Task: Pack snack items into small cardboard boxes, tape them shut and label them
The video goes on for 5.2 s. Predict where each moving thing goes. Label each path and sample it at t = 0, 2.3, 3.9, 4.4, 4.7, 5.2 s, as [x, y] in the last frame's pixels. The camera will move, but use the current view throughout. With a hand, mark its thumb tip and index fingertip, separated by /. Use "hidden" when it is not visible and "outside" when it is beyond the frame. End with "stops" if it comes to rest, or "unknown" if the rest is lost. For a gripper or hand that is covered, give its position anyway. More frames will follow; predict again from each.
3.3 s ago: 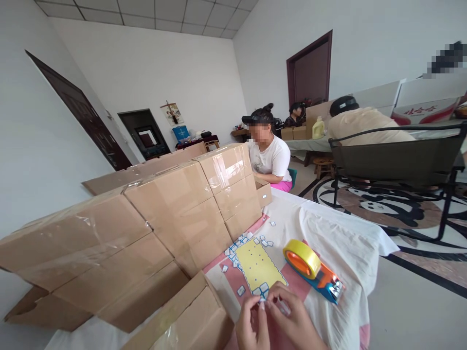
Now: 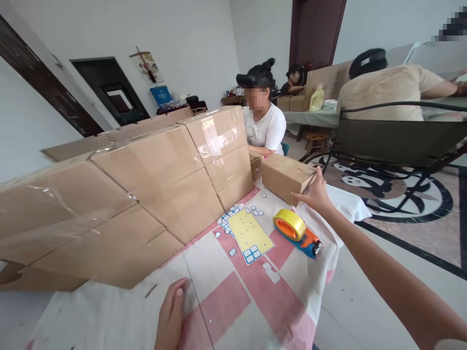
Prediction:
small sealed cardboard box: [287, 178] [274, 175] stops
small cardboard box with flaps: hidden hidden [183, 342] outside outside outside
blue and yellow snack bag: hidden [219, 207] [205, 326] [221, 328] stops
right hand: [291, 193]/[320, 167] [180, 233]/[176, 212] [176, 325]/[176, 346] [218, 287]/[214, 261] [214, 325]/[202, 307] outside/[224, 316]

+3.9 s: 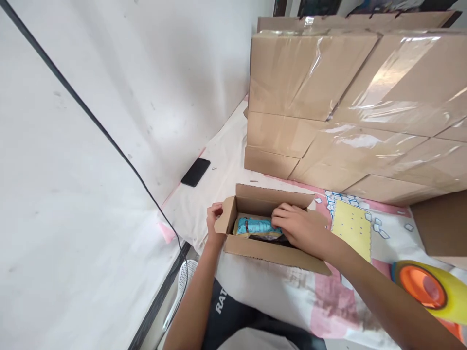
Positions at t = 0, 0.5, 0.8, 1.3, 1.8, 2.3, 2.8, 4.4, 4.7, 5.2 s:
small cardboard box with flaps: [270, 229] [265, 234] [267, 251] [287, 276] [282, 254] [281, 254] [286, 254] [279, 244] [280, 244] [279, 248]
blue and yellow snack bag: [259, 228] [266, 241] [266, 241] [266, 241] hidden hidden hidden hidden hidden hidden
right hand: [283, 223]/[278, 231] [330, 243]/[338, 226] [334, 265]/[341, 249] outside/[343, 270] [333, 280]/[336, 262] [341, 302]/[344, 255] [332, 303]/[332, 248] [319, 290]/[322, 245] [317, 286]/[321, 243] [328, 296]/[324, 250]

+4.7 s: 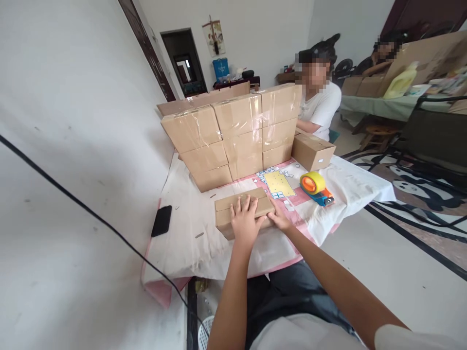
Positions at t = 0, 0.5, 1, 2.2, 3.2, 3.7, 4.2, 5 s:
orange and blue tape dispenser with yellow roll: [316, 189] [316, 189] [318, 189] [324, 183] [322, 215] [322, 215] [320, 198] [315, 210]
left hand: [263, 215]/[257, 199] [262, 215]/[257, 199] [261, 215]/[257, 200] [278, 208]/[276, 201] [333, 228]/[329, 209] [324, 228]/[325, 237] [319, 228]/[322, 236] [316, 228]/[313, 240]
right hand: [268, 214]/[262, 197] [272, 212]/[263, 198] [307, 183]/[304, 181] [355, 190]/[352, 178] [338, 217]/[325, 208] [361, 214]/[329, 219] [358, 188]/[336, 190] [330, 197]/[322, 200]

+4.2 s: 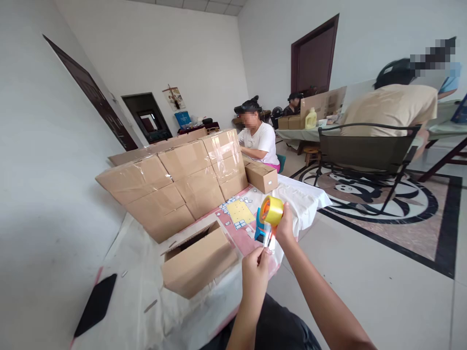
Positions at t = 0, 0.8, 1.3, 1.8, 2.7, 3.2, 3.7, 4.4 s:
orange and blue tape dispenser with yellow roll: [269, 218] [267, 228] [273, 234] [275, 237] [276, 243] [276, 246] [273, 247] [281, 236]
left hand: [266, 249]/[273, 257] [262, 250]/[265, 264] [267, 252]/[271, 268] [268, 257]/[270, 272] [263, 256]/[269, 274] [264, 260]/[259, 276] [265, 261]/[259, 277] [248, 261]/[247, 273]
right hand: [285, 202]/[274, 208] [267, 216]/[266, 220] [282, 222]/[276, 229] [285, 225]/[279, 236] [286, 231]/[279, 236] [286, 234]/[279, 242] [284, 234]/[276, 238] [293, 225]/[286, 235]

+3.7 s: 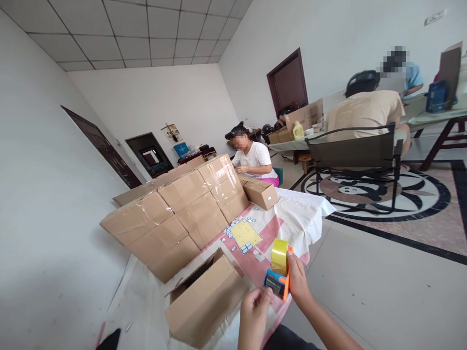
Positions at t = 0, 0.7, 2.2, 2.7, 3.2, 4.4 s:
orange and blue tape dispenser with yellow roll: [278, 268] [287, 255] [276, 270] [276, 272] [277, 271] [281, 275]
left hand: [271, 286]/[269, 306] [255, 289]/[257, 303] [269, 291]/[269, 310] [272, 295]/[272, 311] [270, 291]/[272, 310] [265, 294]/[281, 317]
right hand: [287, 251]/[282, 257] [295, 239]/[291, 252] [284, 250]/[280, 263] [282, 251]/[279, 262] [284, 252]/[282, 264] [286, 254]/[281, 268]

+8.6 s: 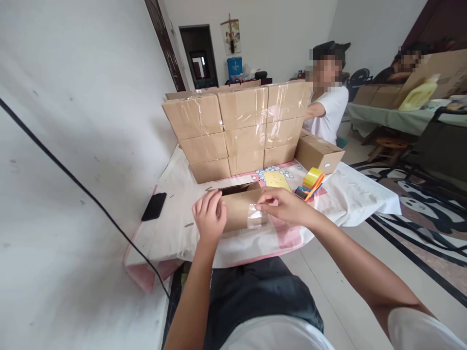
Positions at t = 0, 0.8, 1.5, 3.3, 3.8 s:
strip of clear tape: [255, 214] [232, 193] hidden [236, 193] [236, 193]
left hand: [223, 207]/[222, 197] [237, 212]/[235, 200] [242, 211]/[243, 200] [244, 211]/[247, 202] [240, 212]/[245, 202]
right hand: [256, 206]/[261, 213] [235, 192]/[235, 194] [235, 193]/[243, 190] [277, 172]/[279, 169] [273, 172]/[272, 169]

